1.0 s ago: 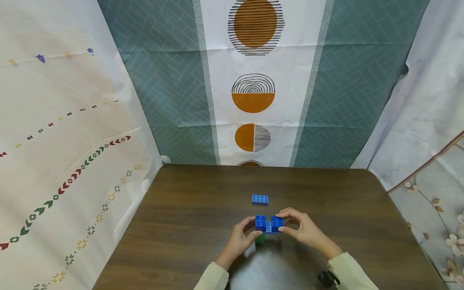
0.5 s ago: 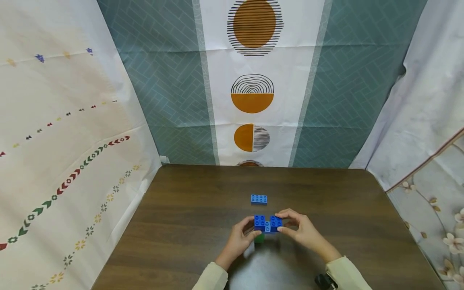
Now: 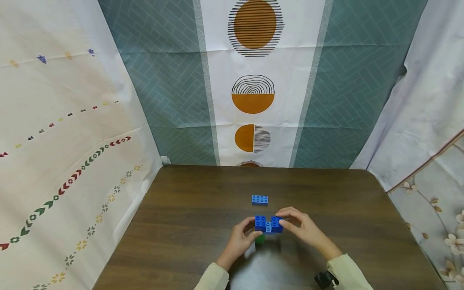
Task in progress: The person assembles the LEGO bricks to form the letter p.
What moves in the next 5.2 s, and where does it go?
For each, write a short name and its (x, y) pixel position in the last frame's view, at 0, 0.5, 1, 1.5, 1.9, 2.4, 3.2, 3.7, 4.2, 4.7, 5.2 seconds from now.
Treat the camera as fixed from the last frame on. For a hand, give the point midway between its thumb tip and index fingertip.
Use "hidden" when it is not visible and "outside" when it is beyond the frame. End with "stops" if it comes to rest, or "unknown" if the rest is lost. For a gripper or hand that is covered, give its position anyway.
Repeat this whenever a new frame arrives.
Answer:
light blue 2x4 LEGO brick: (260, 200) (260, 200) (260, 200) (260, 200) (260, 199) (260, 199) (265, 195) (266, 195) (266, 202) (266, 212) (265, 216)
right hand: (277, 219) (273, 200) (268, 195) (265, 197) (264, 199) (264, 201) (268, 197) (271, 197) (272, 204) (273, 213) (271, 218)

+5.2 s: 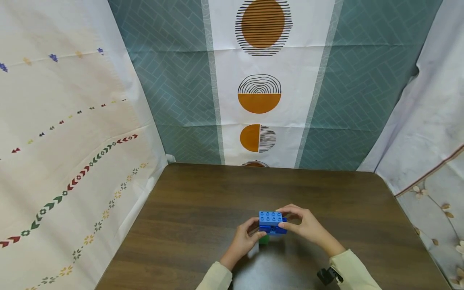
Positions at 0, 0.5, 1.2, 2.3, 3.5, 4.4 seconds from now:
light blue 2x4 LEGO brick: (270, 217) (271, 219) (271, 219) (271, 219) (271, 218) (265, 200)
blue and green LEGO assembly: (270, 230) (270, 231) (270, 231) (268, 231) (270, 230) (265, 219)
left hand: (264, 226) (263, 226) (263, 227) (264, 227) (258, 227) (253, 213)
right hand: (276, 219) (275, 220) (272, 220) (266, 221) (285, 224) (279, 208)

